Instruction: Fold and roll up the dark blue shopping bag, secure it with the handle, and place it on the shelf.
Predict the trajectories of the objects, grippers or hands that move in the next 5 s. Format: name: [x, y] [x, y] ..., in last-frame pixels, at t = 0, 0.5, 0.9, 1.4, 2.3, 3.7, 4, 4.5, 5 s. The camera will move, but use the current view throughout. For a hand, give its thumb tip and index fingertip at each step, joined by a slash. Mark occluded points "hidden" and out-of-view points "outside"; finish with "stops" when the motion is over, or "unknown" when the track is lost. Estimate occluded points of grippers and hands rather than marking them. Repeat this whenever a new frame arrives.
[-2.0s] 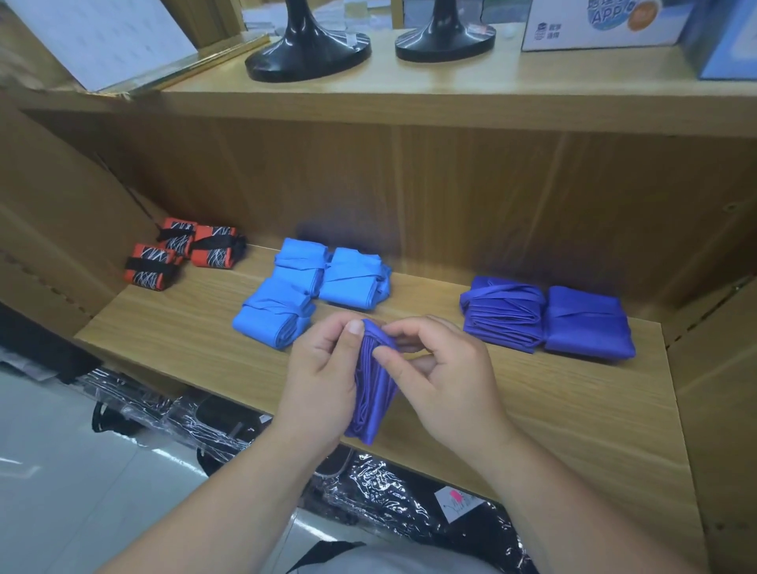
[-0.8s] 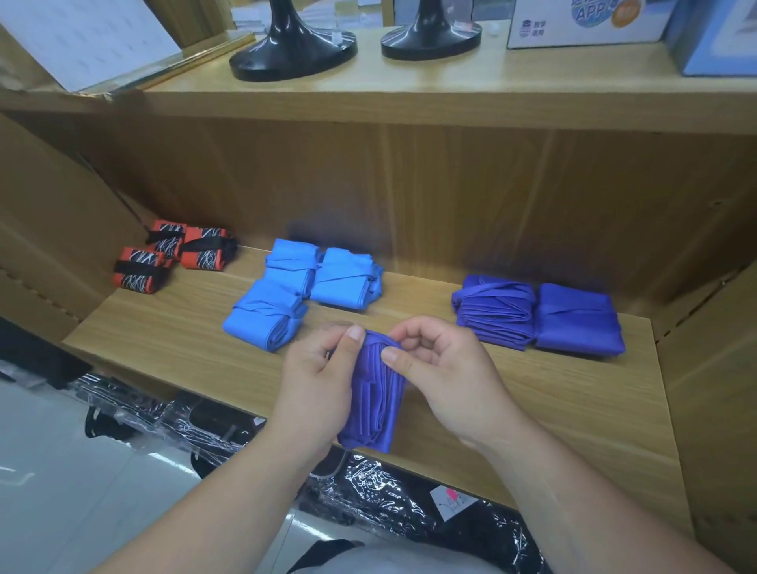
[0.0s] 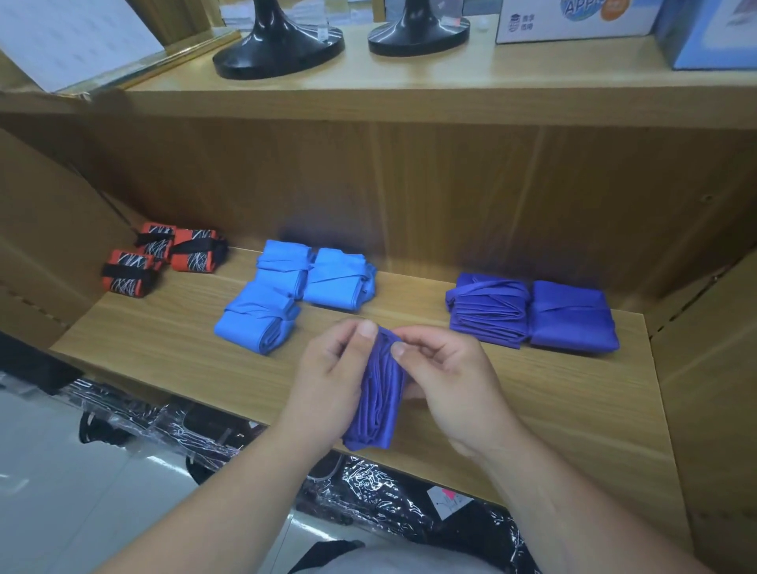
dark blue shopping bag: [377, 389] [388, 385] [377, 377] [380, 372] [385, 377] [399, 346] [398, 350] [449, 369] [464, 363]
left hand: [377, 319]/[393, 348] [367, 323]/[375, 347] [376, 330]/[370, 341] [364, 329]/[352, 345] [370, 332]/[383, 313] [398, 325]/[402, 331] [396, 328]/[396, 343] [442, 357]/[439, 325] [454, 379]/[455, 327]
right hand: [394, 346]/[380, 338] [398, 332]/[394, 345] [393, 321]/[378, 324] [393, 312]/[397, 297] [384, 347]/[391, 330] [432, 350]/[435, 343] [443, 349]/[432, 363] [501, 381]/[504, 387] [517, 371]/[517, 375]

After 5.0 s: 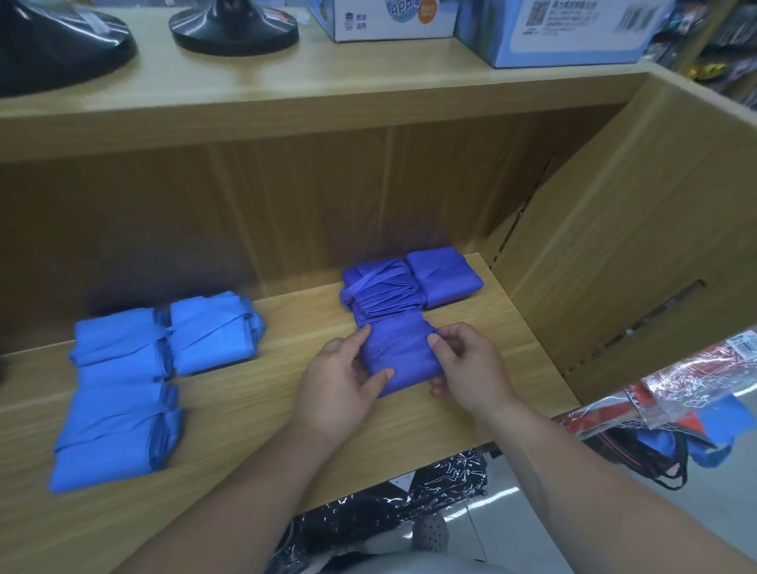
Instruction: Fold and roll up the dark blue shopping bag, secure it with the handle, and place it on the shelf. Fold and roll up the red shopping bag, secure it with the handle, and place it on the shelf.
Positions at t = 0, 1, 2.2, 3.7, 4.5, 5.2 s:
red shopping bag with black handles: [680, 423] [680, 423] [685, 380] [661, 380] outside outside
left hand: [389, 370]/[367, 322] outside/[718, 530] [713, 371]/[687, 358] [645, 347]/[655, 353] outside outside
right hand: [432, 336]/[433, 338] outside outside [745, 371]/[746, 381] outside outside

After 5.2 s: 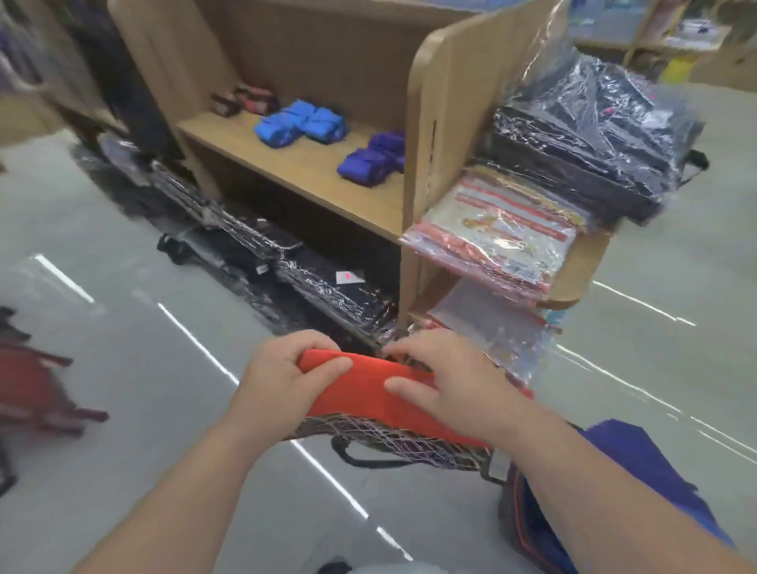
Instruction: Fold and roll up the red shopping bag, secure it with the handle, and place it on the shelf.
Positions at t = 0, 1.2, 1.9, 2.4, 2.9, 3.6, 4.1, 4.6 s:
red shopping bag with black handles: [373, 400] [178, 91] [276, 76] [287, 144] [275, 150] [274, 150] [280, 164] [279, 164]
left hand: [346, 362]/[344, 364] [147, 107]/[145, 97] [211, 88]/[220, 89] [239, 149]/[249, 159] [233, 157]/[246, 150] [247, 145]/[240, 136] [257, 148]/[253, 138] [261, 154]/[252, 150]
right hand: [384, 379]/[384, 360] [269, 106]/[265, 120] [325, 95]/[335, 85] [313, 175]/[333, 143] [272, 171]/[303, 168] [301, 169]/[306, 163] [317, 166]/[328, 167] [276, 169]/[283, 164]

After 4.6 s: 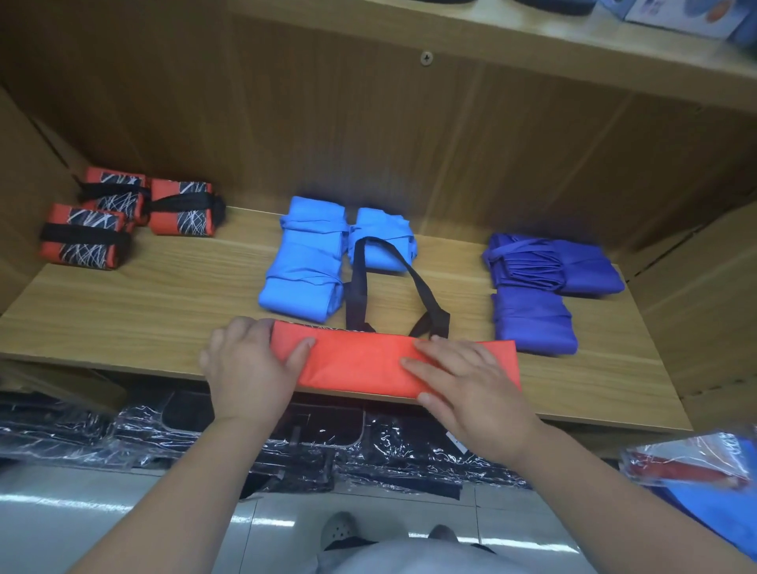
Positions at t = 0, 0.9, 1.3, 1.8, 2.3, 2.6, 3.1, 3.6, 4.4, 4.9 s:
red shopping bag with black handles: [388, 362] [380, 368] [391, 358] [384, 355] [424, 370] [428, 363] [429, 345] [424, 354] [413, 359] [410, 350]
left hand: [307, 343]/[271, 337] [317, 351]/[315, 342] [366, 334]/[368, 325] [318, 295]/[321, 296] [489, 380]/[467, 350] [500, 397]/[473, 339] [464, 409]/[461, 362] [436, 423]/[433, 372] [410, 362]/[405, 346] [401, 330]/[392, 307]
right hand: [420, 392]/[402, 364] [385, 425]/[367, 372] [355, 416]/[345, 350] [468, 401]/[448, 367] [482, 396]/[491, 325] [486, 388]/[480, 340] [480, 388]/[468, 362] [450, 409]/[443, 383] [433, 358]/[434, 360] [425, 336]/[428, 315]

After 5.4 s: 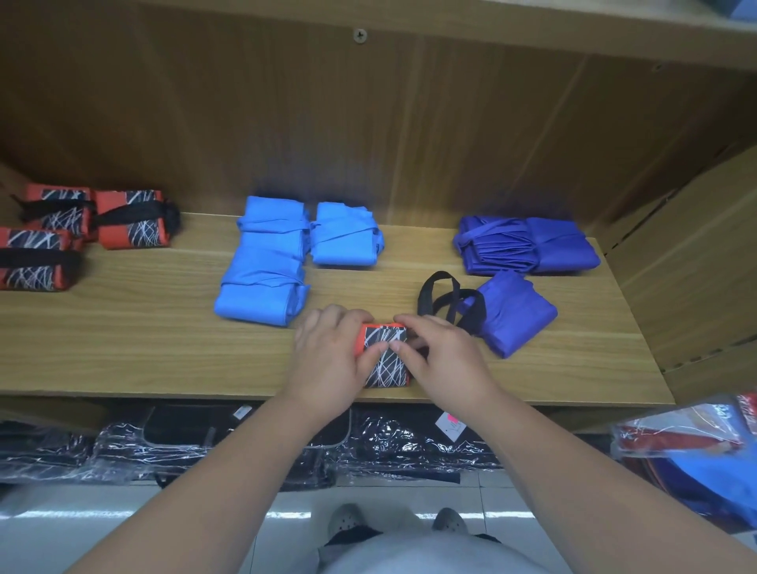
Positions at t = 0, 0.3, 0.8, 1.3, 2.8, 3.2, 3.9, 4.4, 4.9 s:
red shopping bag with black handles: [383, 354] [371, 367] [343, 356] [285, 359] [296, 371] [295, 315] [373, 350] [390, 335] [397, 334]
left hand: [386, 340]/[368, 323] [374, 349]/[366, 340] [339, 329]/[326, 303] [281, 329]/[268, 306] [294, 333]/[280, 320] [282, 282]/[265, 263] [371, 342]/[354, 302] [433, 363]/[426, 331] [393, 344]/[392, 360]
right hand: [393, 341]/[395, 314] [378, 344]/[375, 327] [356, 338]/[357, 318] [396, 384]/[386, 361] [572, 240]/[422, 289] [430, 334]/[411, 402] [455, 331]/[447, 369] [424, 342]/[431, 349] [418, 340]/[435, 357]

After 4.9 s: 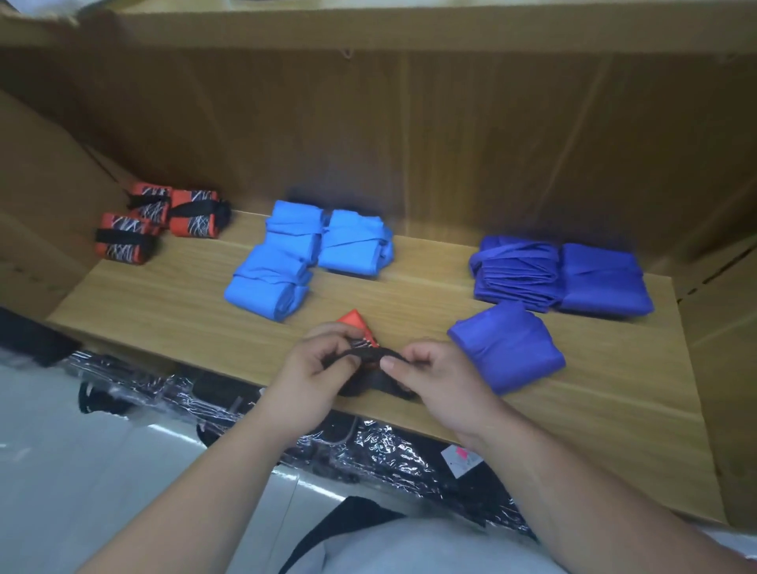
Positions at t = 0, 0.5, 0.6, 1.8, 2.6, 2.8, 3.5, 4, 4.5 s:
red shopping bag with black handles: [361, 349] [361, 348] [361, 348] [366, 341] [387, 356] [386, 353] [383, 357] [390, 358] [410, 372]
left hand: [357, 358]/[351, 374] [350, 351]/[359, 346] [350, 350]/[355, 346] [341, 337]/[351, 335] [362, 363]/[374, 345] [365, 351]/[377, 346] [364, 330]/[390, 344] [378, 320]/[376, 345] [398, 334]/[411, 360]
right hand: [377, 359]/[396, 381] [398, 329]/[386, 350] [394, 325]/[387, 352] [395, 342]/[387, 350] [397, 339]/[394, 347] [400, 343]/[397, 347] [402, 321]/[400, 353] [411, 312]/[410, 337] [431, 319]/[425, 345]

